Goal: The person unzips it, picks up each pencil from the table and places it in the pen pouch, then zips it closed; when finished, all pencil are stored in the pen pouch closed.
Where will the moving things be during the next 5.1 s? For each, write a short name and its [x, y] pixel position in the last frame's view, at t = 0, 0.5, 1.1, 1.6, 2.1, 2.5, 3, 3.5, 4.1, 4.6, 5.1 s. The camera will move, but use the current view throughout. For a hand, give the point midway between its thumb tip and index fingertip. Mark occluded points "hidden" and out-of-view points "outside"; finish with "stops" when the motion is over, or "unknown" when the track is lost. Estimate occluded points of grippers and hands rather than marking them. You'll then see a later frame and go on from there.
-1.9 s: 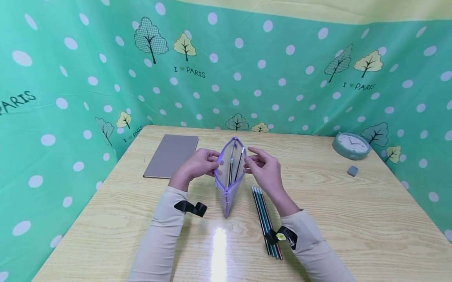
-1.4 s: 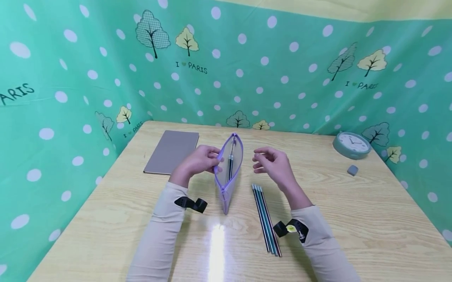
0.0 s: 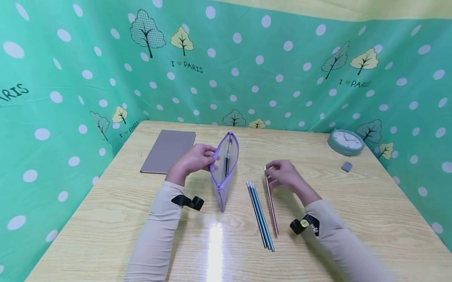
red striped pencil: [271, 201] [275, 170] [277, 160] [264, 155] [256, 154] [246, 161] [240, 166] [239, 164] hidden hidden hidden
teal striped pencil: [263, 217] [263, 217] [263, 217] [263, 217] [263, 217] [263, 217] [263, 217] [263, 217] [263, 217] [264, 214] [266, 207]
right hand: [264, 172] [288, 146] [295, 142] [288, 137] [278, 138] [261, 144] [248, 149] [243, 150] [250, 166] [252, 190] [256, 179]

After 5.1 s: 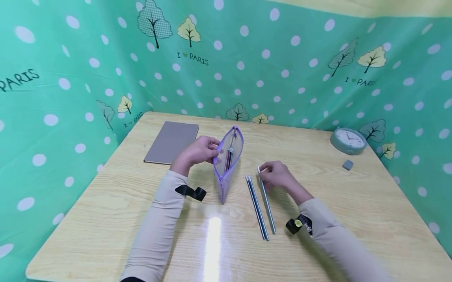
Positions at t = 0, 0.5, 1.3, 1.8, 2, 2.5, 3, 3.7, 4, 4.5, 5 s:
teal striped pencil: [267, 201] [277, 167] [273, 147] [240, 151] [235, 155] [235, 155] [238, 155] hidden hidden hidden hidden
teal striped pencil: [259, 208] [259, 208] [259, 208] [259, 208] [259, 208] [259, 208] [259, 208] [259, 208] [259, 209] [264, 203] [284, 161]
right hand: [258, 174] [286, 143] [294, 131] [250, 131] [241, 136] [237, 141] [242, 141] [251, 182] [250, 185] [255, 176] [297, 140]

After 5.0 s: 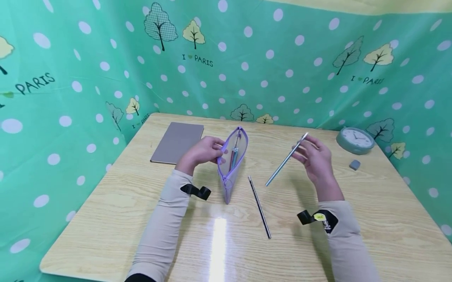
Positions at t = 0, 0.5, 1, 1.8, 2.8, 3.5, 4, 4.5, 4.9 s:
teal striped pencil: [287, 160] [295, 146] [248, 147] [237, 152] hidden hidden hidden hidden hidden
dark blue striped pencil: [259, 208] [259, 208] [259, 208] [259, 208] [259, 208] [267, 185] [283, 157] [269, 148] [246, 147]
right hand: [300, 139] [317, 134] [267, 129] [241, 137] [245, 160] [266, 157] [299, 134] [292, 130] [264, 127]

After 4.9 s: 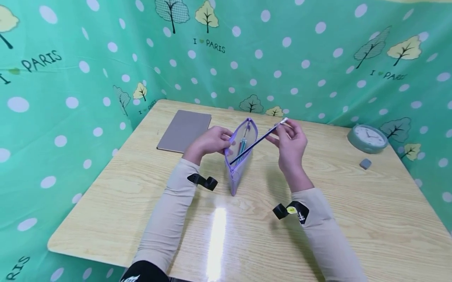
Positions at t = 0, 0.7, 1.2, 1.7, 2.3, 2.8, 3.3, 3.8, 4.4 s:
purple mesh zip pen pouch: [239, 156] [238, 157] [238, 157] [237, 155] [235, 157] [241, 154] [246, 154] [255, 155] [250, 154]
dark blue striped pencil: [258, 141] [245, 145] [243, 145] hidden hidden hidden hidden hidden hidden
left hand: [230, 142] [230, 142] [230, 143] [230, 143] [229, 142] [227, 155] [244, 158] [255, 151] [240, 140]
right hand: [278, 121] [251, 129] [251, 133] [229, 179] [225, 173] [232, 165] [242, 153] [256, 148] [274, 148]

